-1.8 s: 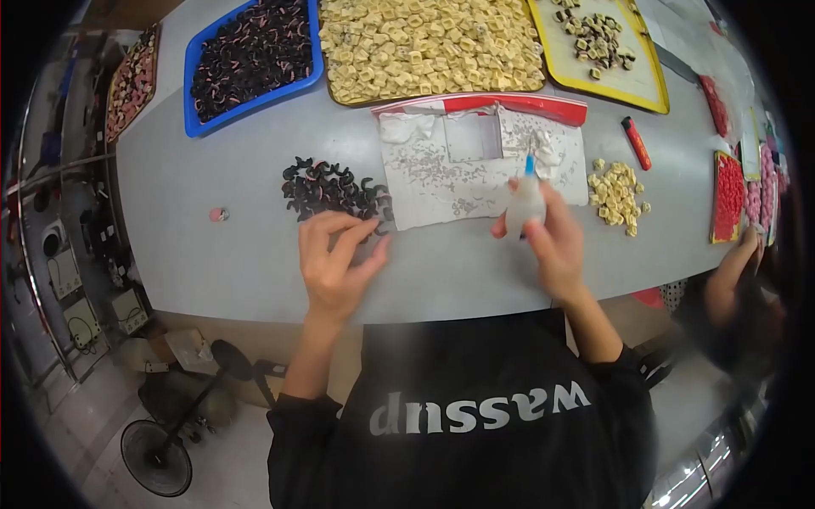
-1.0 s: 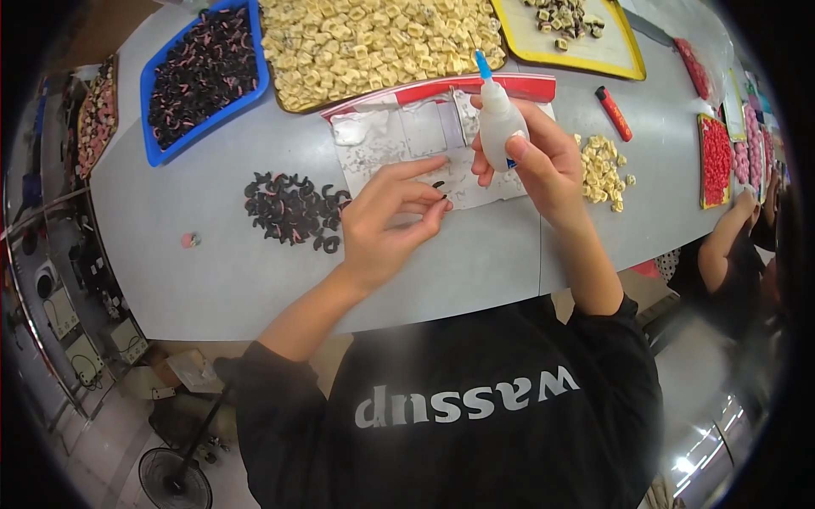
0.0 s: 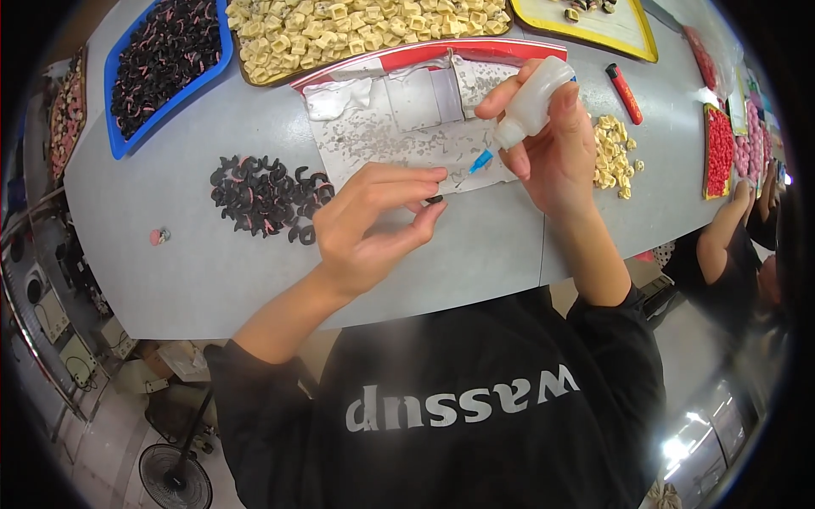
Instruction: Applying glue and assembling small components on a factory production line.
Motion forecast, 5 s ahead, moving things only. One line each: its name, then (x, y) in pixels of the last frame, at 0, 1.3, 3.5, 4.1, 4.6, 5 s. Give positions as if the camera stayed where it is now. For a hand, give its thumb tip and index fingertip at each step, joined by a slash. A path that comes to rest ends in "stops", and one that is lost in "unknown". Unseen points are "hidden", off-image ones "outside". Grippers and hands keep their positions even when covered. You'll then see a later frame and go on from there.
white glue bottle with blue nozzle: (536, 101) (549, 110) (531, 121) (526, 120) (543, 112) (482, 145)
black C-shaped plastic piece: (433, 196) (439, 192) (435, 196) (434, 196) (408, 185) (414, 203)
left hand: (435, 205)/(428, 186) (432, 207)/(428, 192) (434, 213)/(393, 161) (435, 214)/(395, 161) (416, 202)/(348, 163) (416, 216)/(360, 184)
right hand: (582, 89)/(509, 73) (606, 99)/(527, 75) (563, 122)/(512, 97) (563, 124)/(508, 98) (553, 129)/(539, 94) (485, 167)/(503, 157)

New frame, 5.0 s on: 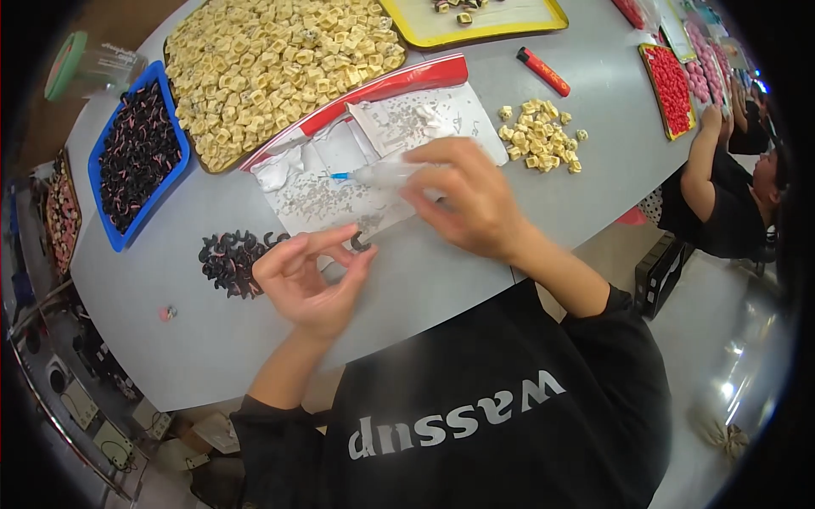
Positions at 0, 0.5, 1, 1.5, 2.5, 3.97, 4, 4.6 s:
white glue bottle with blue nozzle: (405, 173) (390, 200) stops
black C-shaped plastic piece: (358, 242) (365, 233) (378, 238) (398, 260) (407, 270) (410, 325) (408, 327) (411, 319)
cream plastic toy head: hidden hidden (419, 222) (413, 251) (413, 272) (417, 324) (417, 325) (417, 316)
left hand: (368, 252)/(303, 238) (373, 245)/(320, 228) (386, 250)/(337, 232) (399, 270)/(364, 248) (406, 275)/(372, 258) (423, 341)/(374, 276) (420, 342)/(374, 270) (408, 337)/(399, 261)
right hand: (417, 191)/(423, 178) (501, 105)/(515, 98) (430, 230)/(436, 219) (425, 258)/(417, 238) (419, 275)/(432, 230) (441, 336)/(422, 258) (441, 342)/(424, 269) (416, 331)/(407, 301)

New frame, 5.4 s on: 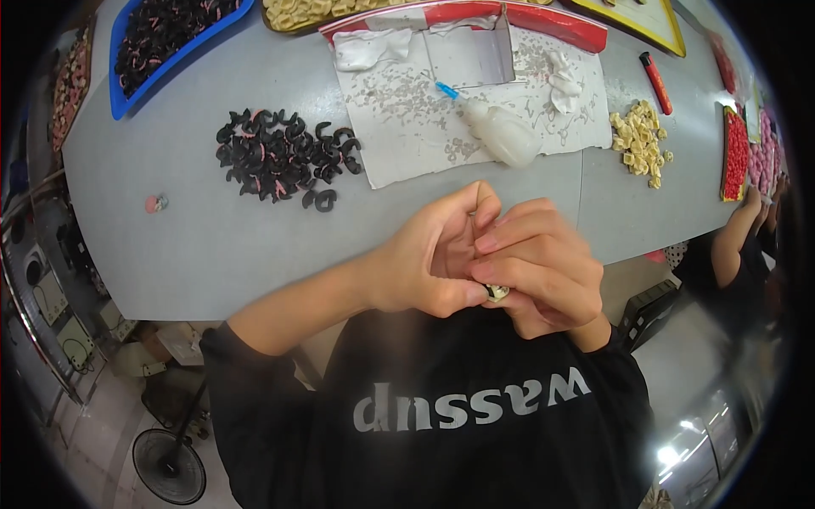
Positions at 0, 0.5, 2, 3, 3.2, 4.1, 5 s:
black C-shaped plastic piece: (490, 291) (490, 282) (485, 237) hidden hidden (485, 256) (486, 261)
cream plastic toy head: (498, 291) (497, 282) (491, 236) (490, 266) stops
left hand: (482, 301)/(479, 227) (485, 299)/(477, 224) (480, 244)/(464, 170) (473, 278)/(471, 211) (477, 271)/(470, 203) (473, 271)/(468, 206) (472, 275)/(464, 212)
right hand: (485, 288)/(484, 268) (486, 284)/(484, 256) (487, 250)/(480, 222) (483, 271)/(483, 241) (480, 265)/(478, 230) (482, 268)/(484, 232) (481, 270)/(481, 239)

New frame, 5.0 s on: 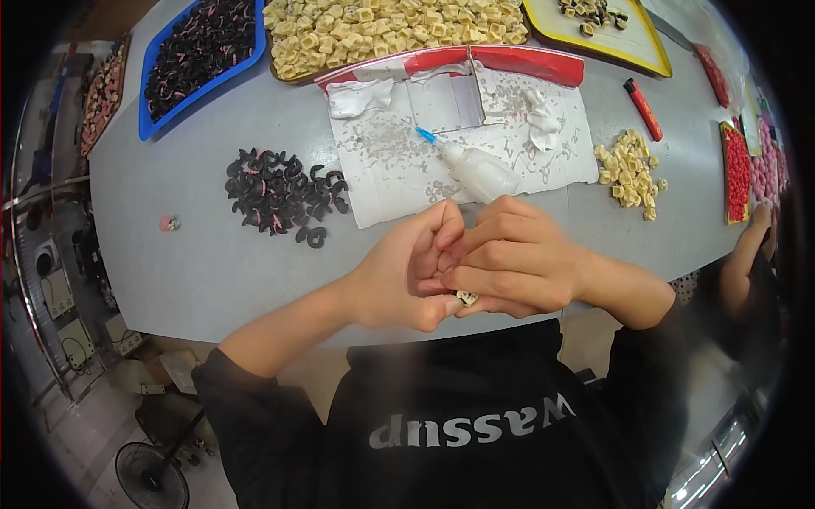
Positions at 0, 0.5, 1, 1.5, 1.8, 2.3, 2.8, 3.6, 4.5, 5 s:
white glue bottle with blue nozzle: (483, 172) (483, 172) (483, 172) (483, 172) (483, 172) (483, 172) (479, 178) (516, 166) (511, 172) (508, 175)
black C-shaped plastic piece: (461, 296) (461, 300) (458, 315) (460, 327) (463, 314) (466, 293) (468, 275) (470, 247) stops
cream plastic toy head: (467, 296) (468, 300) (468, 315) (465, 327) (462, 328) (476, 293) (476, 275) (476, 247) stops
left hand: (450, 312)/(442, 249) (451, 320)/(439, 254) (459, 323)/(424, 325) (457, 334)/(421, 339) (452, 342)/(408, 343) (466, 317)/(432, 309) (456, 260)/(469, 241) (268, 295)/(263, 289) (267, 386)/(239, 308) (267, 434)/(265, 387)
right hand: (460, 308)/(457, 276) (461, 300)/(457, 271) (479, 346)/(491, 303) (469, 334)/(466, 298) (466, 333)/(463, 301) (551, 244)/(535, 216) (473, 187)/(495, 154) (489, 172)/(521, 144) unknown

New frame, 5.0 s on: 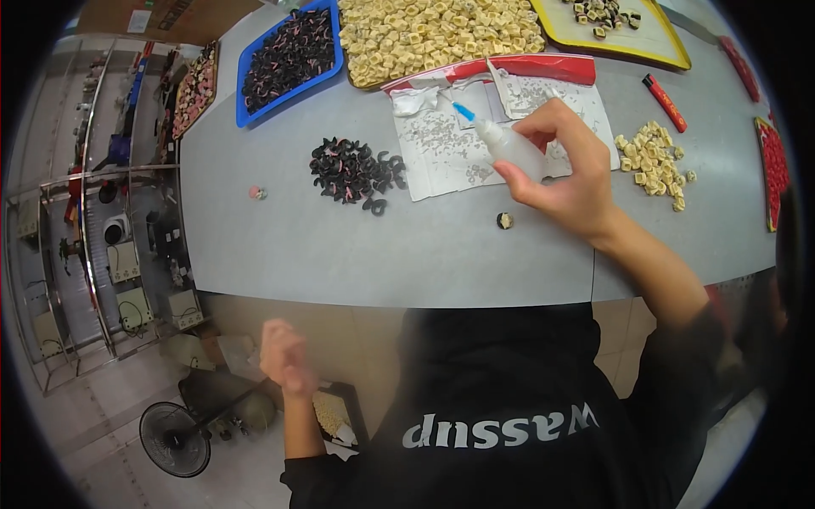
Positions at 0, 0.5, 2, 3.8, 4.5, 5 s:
white glue bottle with blue nozzle: (513, 150) (514, 150) (563, 88) (561, 135) (568, 130) (564, 136)
left hand: (301, 370)/(313, 336) (311, 333)/(311, 321) (493, 187)/(479, 152) (492, 209)/(451, 140) (492, 206)/(446, 152) (497, 210)/(454, 155)
right hand: (509, 167)/(522, 136) (504, 166)/(523, 133) (589, 59)/(558, 73) (563, 100)/(537, 105) (569, 91)/(545, 101) (561, 98)/(538, 105)

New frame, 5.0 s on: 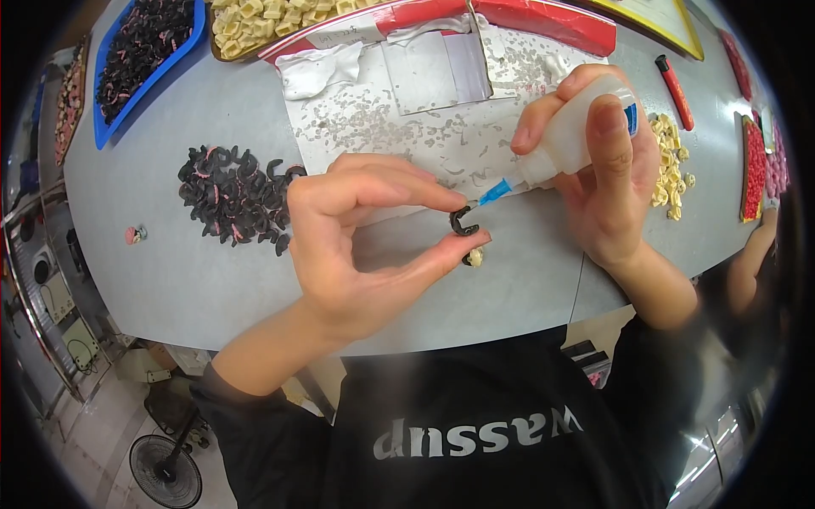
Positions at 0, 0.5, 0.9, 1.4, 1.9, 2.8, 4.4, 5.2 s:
white glue bottle with blue nozzle: (577, 134) (583, 127) (573, 121) (475, 153) stops
black C-shaped plastic piece: (460, 223) (456, 219) (314, 184) (362, 174) (397, 174) (432, 217) (466, 297) (467, 312)
cream plastic toy head: hidden hidden hidden hidden hidden (491, 205) (478, 299) (476, 314)
left hand: (468, 239)/(411, 183) (463, 236)/(394, 183) (369, 189)/(241, 194) (396, 181)/(311, 178) (418, 187)/(363, 174) (445, 219)/(403, 218) (472, 292)/(438, 317) (462, 305)/(448, 335)
right hand: (623, 101)/(554, 85) (630, 91)/(559, 80) (595, 126)/(581, 73) (495, 200)/(518, 184) (636, 141)/(646, 129) (510, 222)/(487, 184) (492, 321)/(536, 209) (497, 342)/(488, 252)

